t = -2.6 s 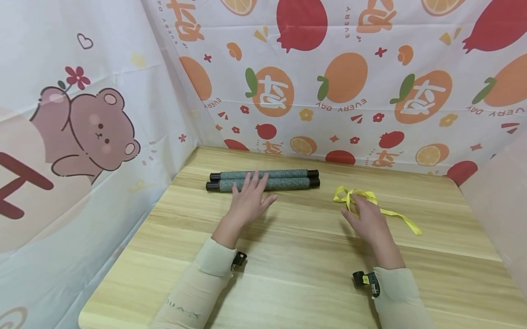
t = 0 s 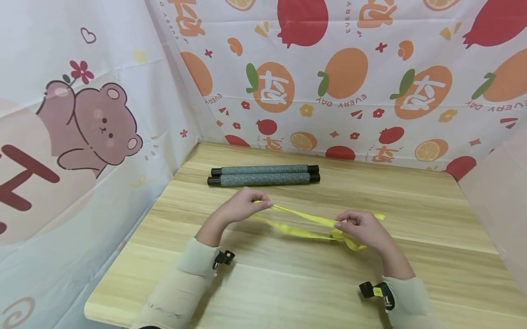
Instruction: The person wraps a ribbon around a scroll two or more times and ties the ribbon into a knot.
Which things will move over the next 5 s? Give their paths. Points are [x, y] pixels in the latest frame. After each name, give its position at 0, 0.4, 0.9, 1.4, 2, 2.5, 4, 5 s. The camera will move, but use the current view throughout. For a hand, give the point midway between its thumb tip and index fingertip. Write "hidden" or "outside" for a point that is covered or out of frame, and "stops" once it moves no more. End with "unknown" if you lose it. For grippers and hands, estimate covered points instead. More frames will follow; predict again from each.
left hand: [258, 208] [231, 202] [213, 196] [198, 193] [203, 191] [209, 203] [167, 190] [208, 205]
right hand: [322, 225] [348, 228] [377, 233] [400, 234] [403, 232] [398, 228] [362, 238] [375, 238]

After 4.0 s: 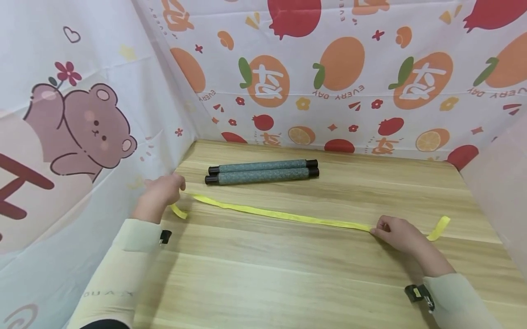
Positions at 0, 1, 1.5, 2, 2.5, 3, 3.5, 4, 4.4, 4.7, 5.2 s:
left hand: [163, 191] [206, 204] [192, 204] [238, 210] [240, 215] stops
right hand: [362, 233] [376, 233] [375, 233] [351, 230] [349, 230] [333, 218] [299, 184] [284, 171] [277, 171] [272, 173] [271, 177]

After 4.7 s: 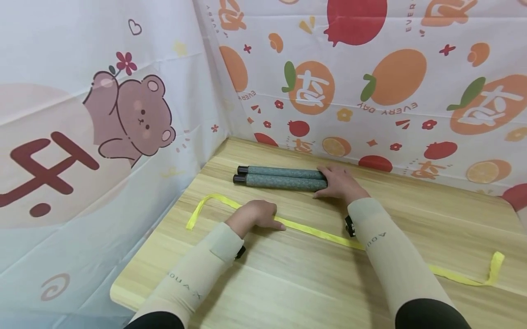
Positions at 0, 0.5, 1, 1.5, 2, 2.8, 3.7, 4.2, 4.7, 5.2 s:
green rolled scroll with dark ends: [291, 180] [289, 180] [290, 181] [295, 184] [295, 189] [293, 198] [299, 212] [315, 221] [319, 224] [324, 227]
left hand: [265, 224] [265, 224] [265, 221] [264, 224] [273, 198] [285, 176] [287, 176] [309, 179] [311, 183] [319, 192]
right hand: [302, 181] [301, 185] [297, 191] [301, 194] [303, 205] [288, 225] [283, 238] [291, 242] [296, 244] [300, 244]

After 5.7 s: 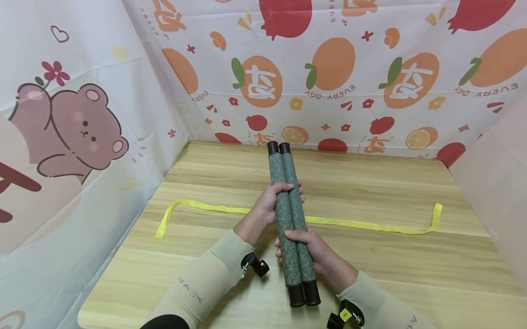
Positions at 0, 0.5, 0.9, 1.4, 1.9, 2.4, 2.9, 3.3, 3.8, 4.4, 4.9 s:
green rolled scroll with dark ends: [291, 214] [295, 216] [297, 217] [298, 216] [300, 217] [304, 221] [306, 220] [307, 221] [307, 224] stops
left hand: [281, 182] [286, 183] [288, 182] [290, 184] [291, 186] [290, 196] [290, 197] [292, 199] [293, 200] stops
right hand: [269, 231] [272, 230] [273, 229] [279, 219] [281, 216] [286, 217] [294, 206] [296, 210] [294, 216] stops

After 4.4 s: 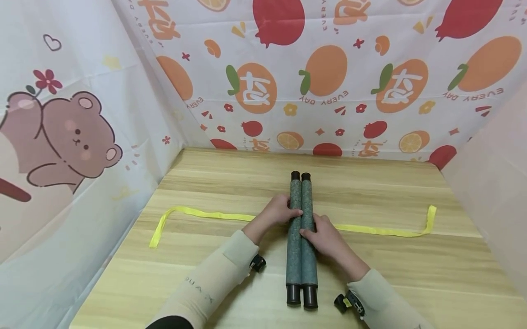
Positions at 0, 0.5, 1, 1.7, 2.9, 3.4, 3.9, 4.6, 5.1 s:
yellow ribbon: [338, 228] [338, 228] [338, 228] [338, 228] [338, 228] [338, 228] [316, 223] [319, 227] [322, 228]
left hand: [286, 210] [287, 208] [288, 206] [286, 206] [261, 221] [259, 225] [257, 218] [248, 200] [241, 190]
right hand: [290, 221] [292, 220] [294, 219] [291, 218] [312, 223] [315, 227] [314, 226] [327, 216] [333, 216]

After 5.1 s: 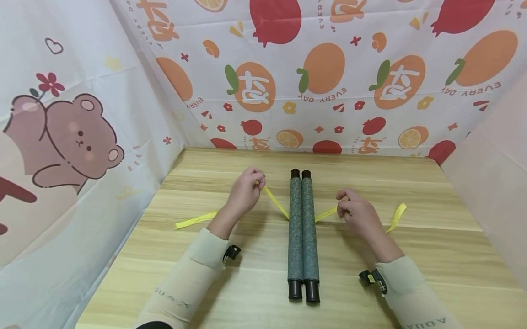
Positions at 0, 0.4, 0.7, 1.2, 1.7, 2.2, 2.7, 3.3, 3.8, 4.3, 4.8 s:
yellow ribbon: [317, 218] [318, 218] [317, 219] [319, 220] [319, 219] [318, 219] [323, 215] [315, 192] [311, 196] [306, 186] [304, 191]
left hand: [241, 188] [240, 178] [243, 171] [240, 174] [243, 168] [254, 164] [291, 182] [309, 187] [303, 190] [293, 172] [295, 177]
right hand: [333, 212] [343, 202] [346, 195] [355, 191] [357, 187] [348, 181] [325, 181] [304, 183] [304, 176] [303, 193] [294, 202]

